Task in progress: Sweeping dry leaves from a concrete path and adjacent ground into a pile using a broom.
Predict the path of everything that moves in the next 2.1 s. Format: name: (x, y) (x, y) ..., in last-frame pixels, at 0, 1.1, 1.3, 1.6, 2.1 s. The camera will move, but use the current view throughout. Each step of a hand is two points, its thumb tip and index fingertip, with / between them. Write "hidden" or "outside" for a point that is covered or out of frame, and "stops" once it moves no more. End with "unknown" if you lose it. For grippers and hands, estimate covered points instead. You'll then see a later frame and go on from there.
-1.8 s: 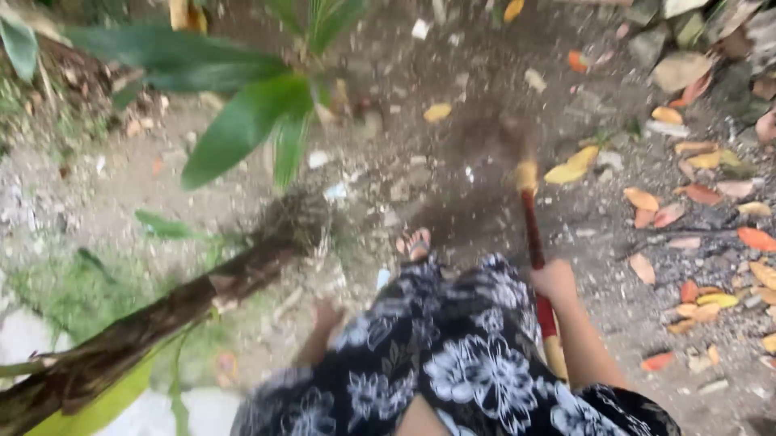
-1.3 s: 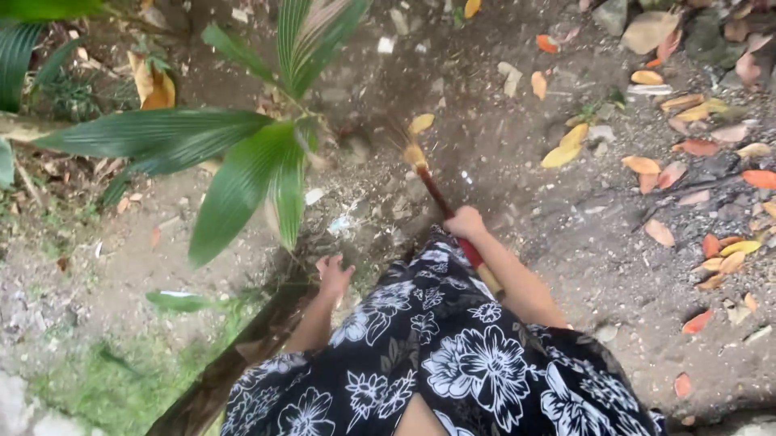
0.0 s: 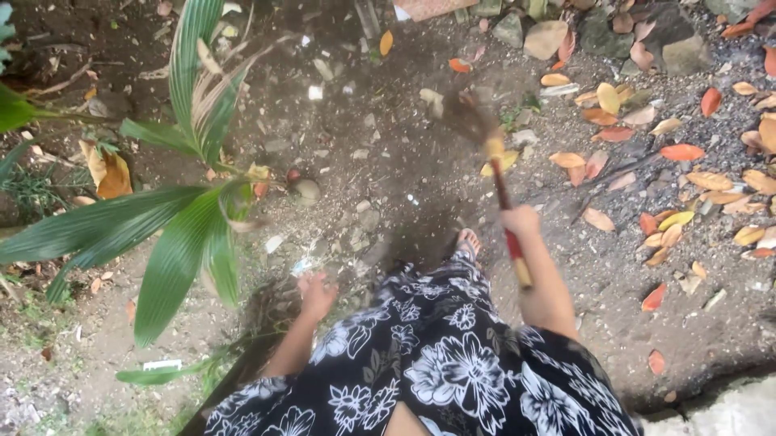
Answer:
red-handled stick broom: (502, 194) (588, 263) (640, 265) outside (568, 237)
left hand: (339, 284)/(326, 273) (397, 220)/(387, 204) (419, 179)/(419, 164) (463, 277)/(459, 271) (551, 254)/(567, 259)
right hand: (502, 221)/(510, 223) (584, 303)/(589, 303) (639, 296)/(647, 302) (724, 295)/(740, 307) (587, 274)/(588, 281)

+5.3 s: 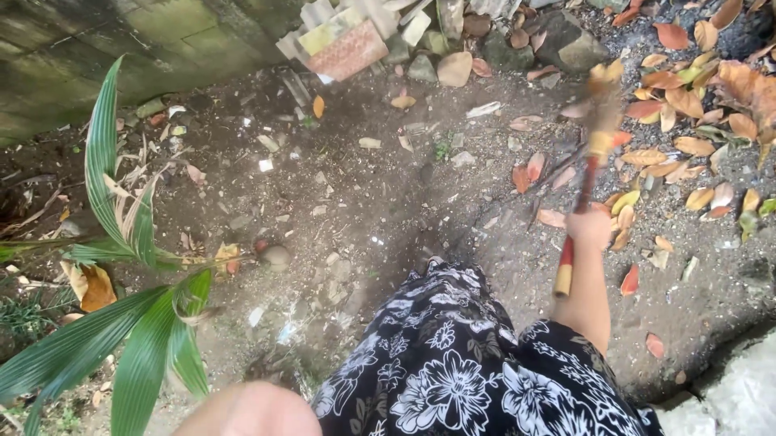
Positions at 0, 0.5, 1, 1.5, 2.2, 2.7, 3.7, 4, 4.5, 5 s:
red-handled stick broom: (587, 184) (575, 279) (627, 290) (627, 319) outside (730, 273) (646, 292) (746, 262) outside (682, 278)
left hand: (258, 430)/outside outside outside outside (577, 344)/(568, 327) (607, 329)/(604, 312) (630, 335)/(634, 318) outside outside outside
right hand: (569, 218)/(582, 215) (580, 319)/(580, 324) (635, 320)/(645, 317) (650, 363)/(655, 357) outside (749, 315)/(755, 317) (671, 325)/(671, 322) (760, 296)/(765, 295) outside (707, 315)/(708, 312)

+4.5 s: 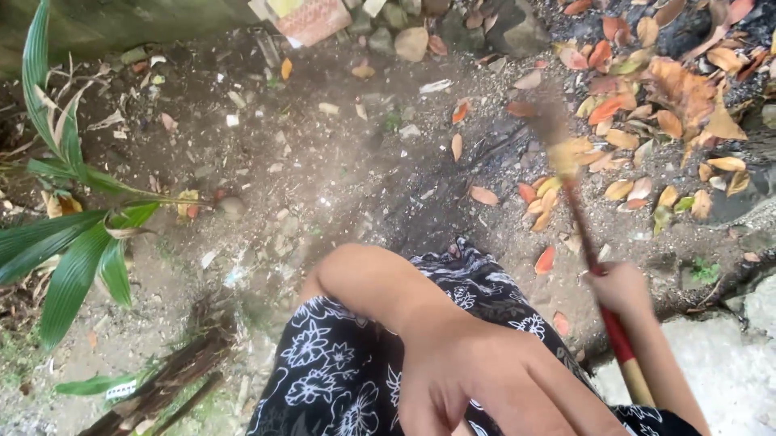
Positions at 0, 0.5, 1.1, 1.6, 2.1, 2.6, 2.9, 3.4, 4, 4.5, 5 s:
red-handled stick broom: (586, 236) (510, 230) (603, 182) (531, 185) (660, 233) (548, 338) (611, 272) (598, 425) (775, 327) outside outside
dry orange leaves: (643, 121) (643, 121) (643, 121) (643, 121) (643, 121) (643, 121) (633, 202) (670, 151) (670, 151) (670, 151) (717, 80)
left hand: outside/(566, 430) outside (389, 207)/(400, 192) (340, 229)/(349, 213) (282, 282)/(308, 251) (329, 364)/(317, 329) (319, 397)/(302, 359) (385, 391)/(373, 348) (543, 356)/(517, 316) (547, 374)/(517, 345) (507, 305)/(483, 282)
right hand: (589, 281)/(598, 282) (521, 262)/(529, 262) (589, 229)/(596, 231) (537, 211)/(548, 213) (639, 287)/(653, 291) (551, 376)/(566, 373) (605, 309)/(617, 309) outside outside outside outside

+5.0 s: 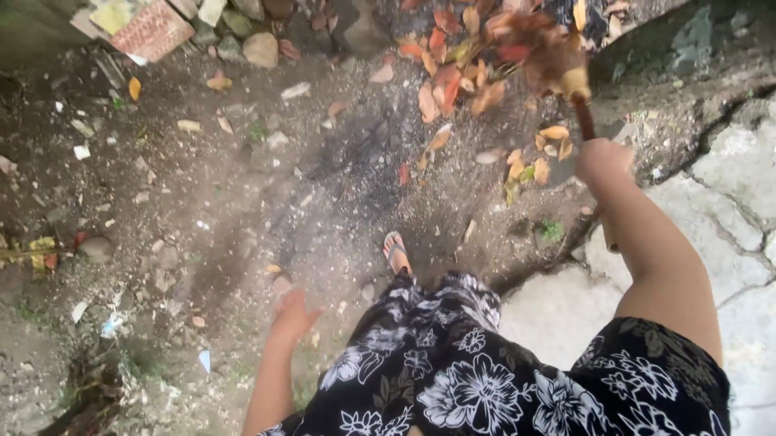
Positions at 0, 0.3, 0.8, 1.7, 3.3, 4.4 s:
red-handled stick broom: (587, 125) (614, 80) (490, 149) (487, 41) (579, 99) (628, 164)
dry orange leaves: (491, 67) (538, 153) stops
left hand: (322, 306)/(303, 288) (305, 261)/(289, 239) (330, 245)/(320, 227) (376, 207)/(365, 190) (496, 263)/(515, 285) (378, 144)/(383, 123)
right hand: (593, 159)/(601, 162) (600, 126)/(611, 139) (512, 184)/(515, 180) (503, 67)/(503, 64) (567, 144)/(578, 150) (620, 118)/(622, 126)

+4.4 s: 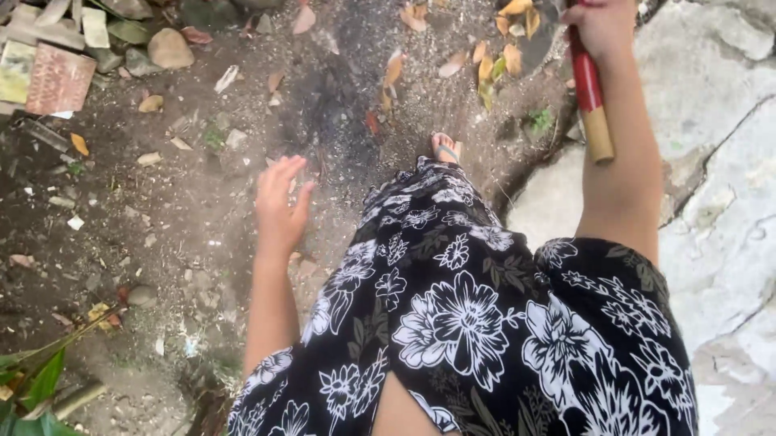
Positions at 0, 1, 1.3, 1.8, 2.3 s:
red-handled stick broom: (586, 73) (509, 127) (509, 131) (510, 139) (510, 138)
left hand: (309, 187)/(304, 164) outside/(425, 417) outside (449, 387)/(493, 372) (471, 370)/(497, 367)
right hand: (564, 20)/(569, 30) (501, 151)/(506, 151) (500, 158)/(504, 159) stops

